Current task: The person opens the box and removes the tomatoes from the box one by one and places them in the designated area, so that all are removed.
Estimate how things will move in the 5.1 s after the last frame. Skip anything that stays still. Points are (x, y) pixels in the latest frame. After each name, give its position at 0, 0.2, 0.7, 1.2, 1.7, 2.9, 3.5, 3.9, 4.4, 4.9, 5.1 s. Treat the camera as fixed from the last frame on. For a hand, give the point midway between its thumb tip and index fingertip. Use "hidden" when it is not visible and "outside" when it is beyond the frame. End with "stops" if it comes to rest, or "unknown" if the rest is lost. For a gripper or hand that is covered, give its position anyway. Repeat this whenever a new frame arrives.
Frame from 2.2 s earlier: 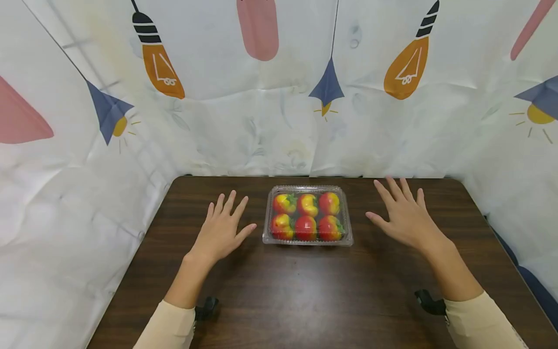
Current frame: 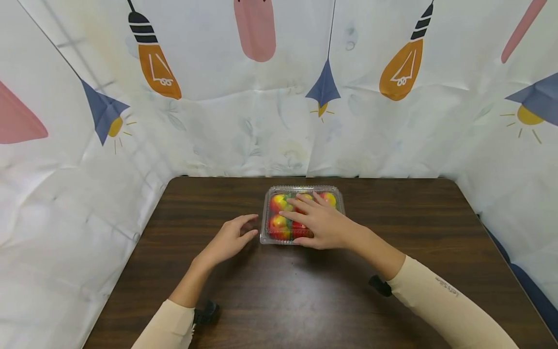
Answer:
left hand: (249, 226) (249, 228) (250, 231) (251, 238) (252, 240) stops
right hand: (278, 230) (273, 235) (263, 243) (260, 247) (259, 246) (255, 240) stops

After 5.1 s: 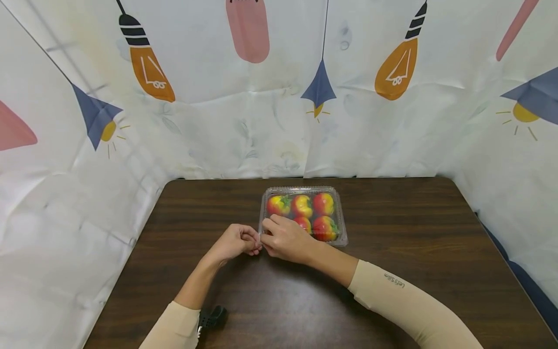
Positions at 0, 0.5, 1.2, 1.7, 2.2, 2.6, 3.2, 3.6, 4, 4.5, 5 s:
left hand: (249, 246) (249, 246) (244, 233) (239, 223) (249, 216) (261, 215) (288, 223) (305, 231) (319, 239) (330, 244) (331, 247)
right hand: (254, 243) (255, 245) (258, 244) (278, 238) (305, 235) (324, 231) (342, 231) (343, 238) (340, 241) stops

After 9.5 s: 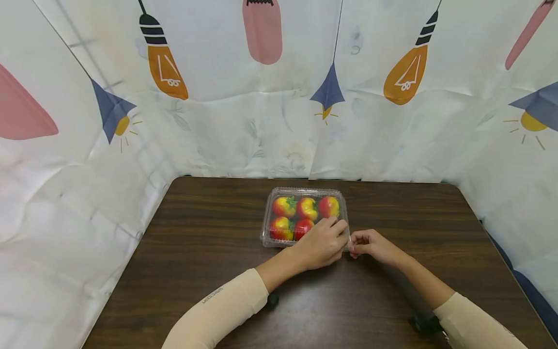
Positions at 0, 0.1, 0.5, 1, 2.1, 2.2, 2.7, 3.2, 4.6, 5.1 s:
left hand: (336, 246) (337, 245) (341, 240) (334, 224) (287, 177) (285, 174) (275, 161) (269, 163) (258, 211) (257, 221)
right hand: (344, 252) (343, 253) (343, 253) (343, 253) (343, 254) (343, 254) (342, 254) (342, 253) (335, 224) (326, 232)

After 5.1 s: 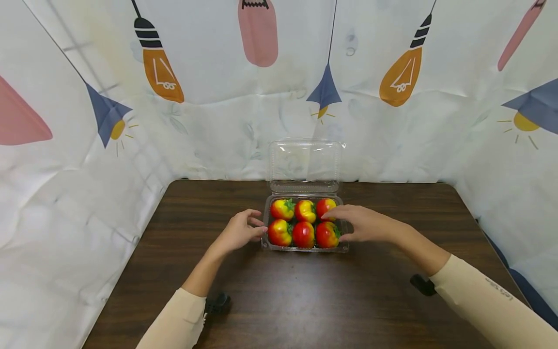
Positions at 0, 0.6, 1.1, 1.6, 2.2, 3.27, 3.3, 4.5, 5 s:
red and yellow tomato: (328, 235) (328, 235) (328, 235) (326, 236) (327, 236) (327, 236) (327, 236) (337, 228) (349, 220)
right hand: (324, 233) (322, 234) (319, 238) (317, 241) (316, 240) (317, 240) (317, 240) (328, 230) (339, 222)

